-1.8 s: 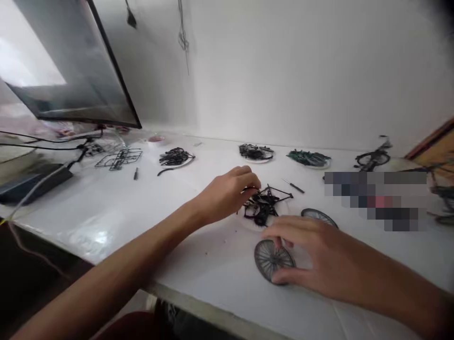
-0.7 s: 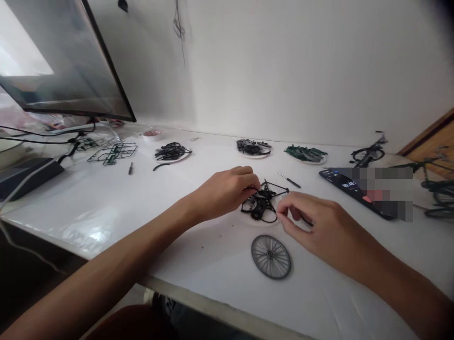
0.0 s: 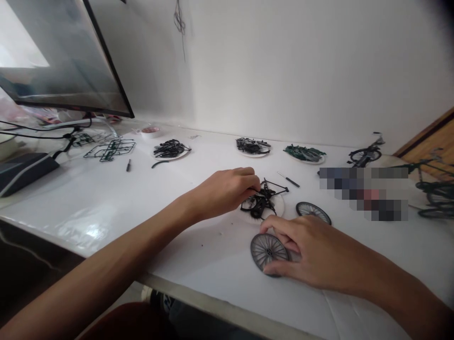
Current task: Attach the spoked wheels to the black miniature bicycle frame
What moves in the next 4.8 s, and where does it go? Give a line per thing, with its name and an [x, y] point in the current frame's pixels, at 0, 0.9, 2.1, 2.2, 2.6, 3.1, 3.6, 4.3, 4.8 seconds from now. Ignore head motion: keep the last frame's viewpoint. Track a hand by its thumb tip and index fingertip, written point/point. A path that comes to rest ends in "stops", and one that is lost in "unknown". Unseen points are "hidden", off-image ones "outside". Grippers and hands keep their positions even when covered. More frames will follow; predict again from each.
silver spoked miniature wheel: [270, 253] [282, 212] [298, 215] [290, 217] [287, 211] [285, 212] [295, 211] [291, 213] [284, 214]
left hand: [253, 190]/[258, 194] [276, 198]/[279, 193] [285, 206]/[279, 205] [283, 202]/[278, 203] [283, 202]/[279, 206] [281, 213]/[271, 214] [240, 175]/[240, 178] [242, 188]/[243, 194] [235, 192]/[245, 198]
right hand: [269, 265]/[262, 238] [274, 212]/[285, 210] [280, 217]/[281, 193] [269, 233]/[273, 188] [266, 230]/[274, 187] [268, 226]/[272, 192] [272, 220]/[276, 189] [264, 217]/[280, 208] [276, 204]/[280, 204]

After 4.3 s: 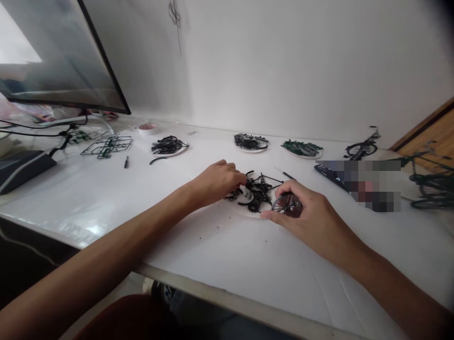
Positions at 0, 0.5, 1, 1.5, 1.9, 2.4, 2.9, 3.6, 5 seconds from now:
silver spoked miniature wheel: [287, 205] [281, 206] [280, 210] [271, 206] [268, 209] [270, 211] [281, 197] [285, 194] [301, 188]
curved black tire strip: hidden hidden hidden [276, 195] [276, 198] [276, 198] [295, 186] [306, 190] [317, 204]
left hand: [239, 183]/[240, 188] [233, 186]/[243, 192] [235, 186]/[243, 188] [269, 199]/[266, 192] [275, 204]/[270, 194] [280, 205]/[265, 188] [276, 189]/[263, 192] [280, 192]/[267, 195] [267, 186]/[257, 197]
right hand: [261, 209]/[277, 200] [272, 197]/[276, 197] [270, 199]/[274, 192] [269, 201]/[270, 183] [273, 200]/[268, 184] [279, 199]/[269, 196] [271, 205]/[276, 176] [269, 212]/[279, 169] [277, 199]/[295, 166]

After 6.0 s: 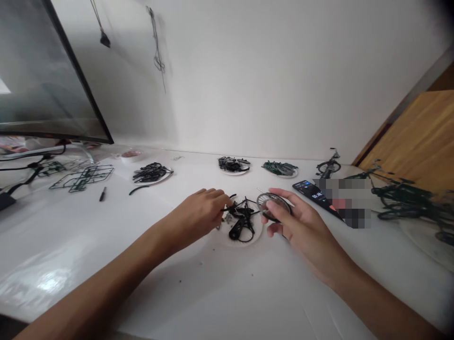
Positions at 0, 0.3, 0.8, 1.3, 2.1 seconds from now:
silver spoked miniature wheel: [275, 207] [268, 218] [267, 224] [271, 233] [258, 233]
curved black tire strip: [282, 200] [280, 206] [279, 212] [284, 218] [273, 250]
curved black tire strip: [230, 206] [242, 208] [250, 215] [253, 238] [239, 237]
left hand: [219, 210]/[232, 210] [238, 213]/[242, 214] [250, 214]/[249, 221] [260, 226]/[254, 235] [254, 212]/[246, 227]
right hand: [267, 200]/[270, 189] [259, 210]/[267, 200] [259, 216]/[253, 201] [265, 214]/[256, 213] [251, 259]/[247, 211]

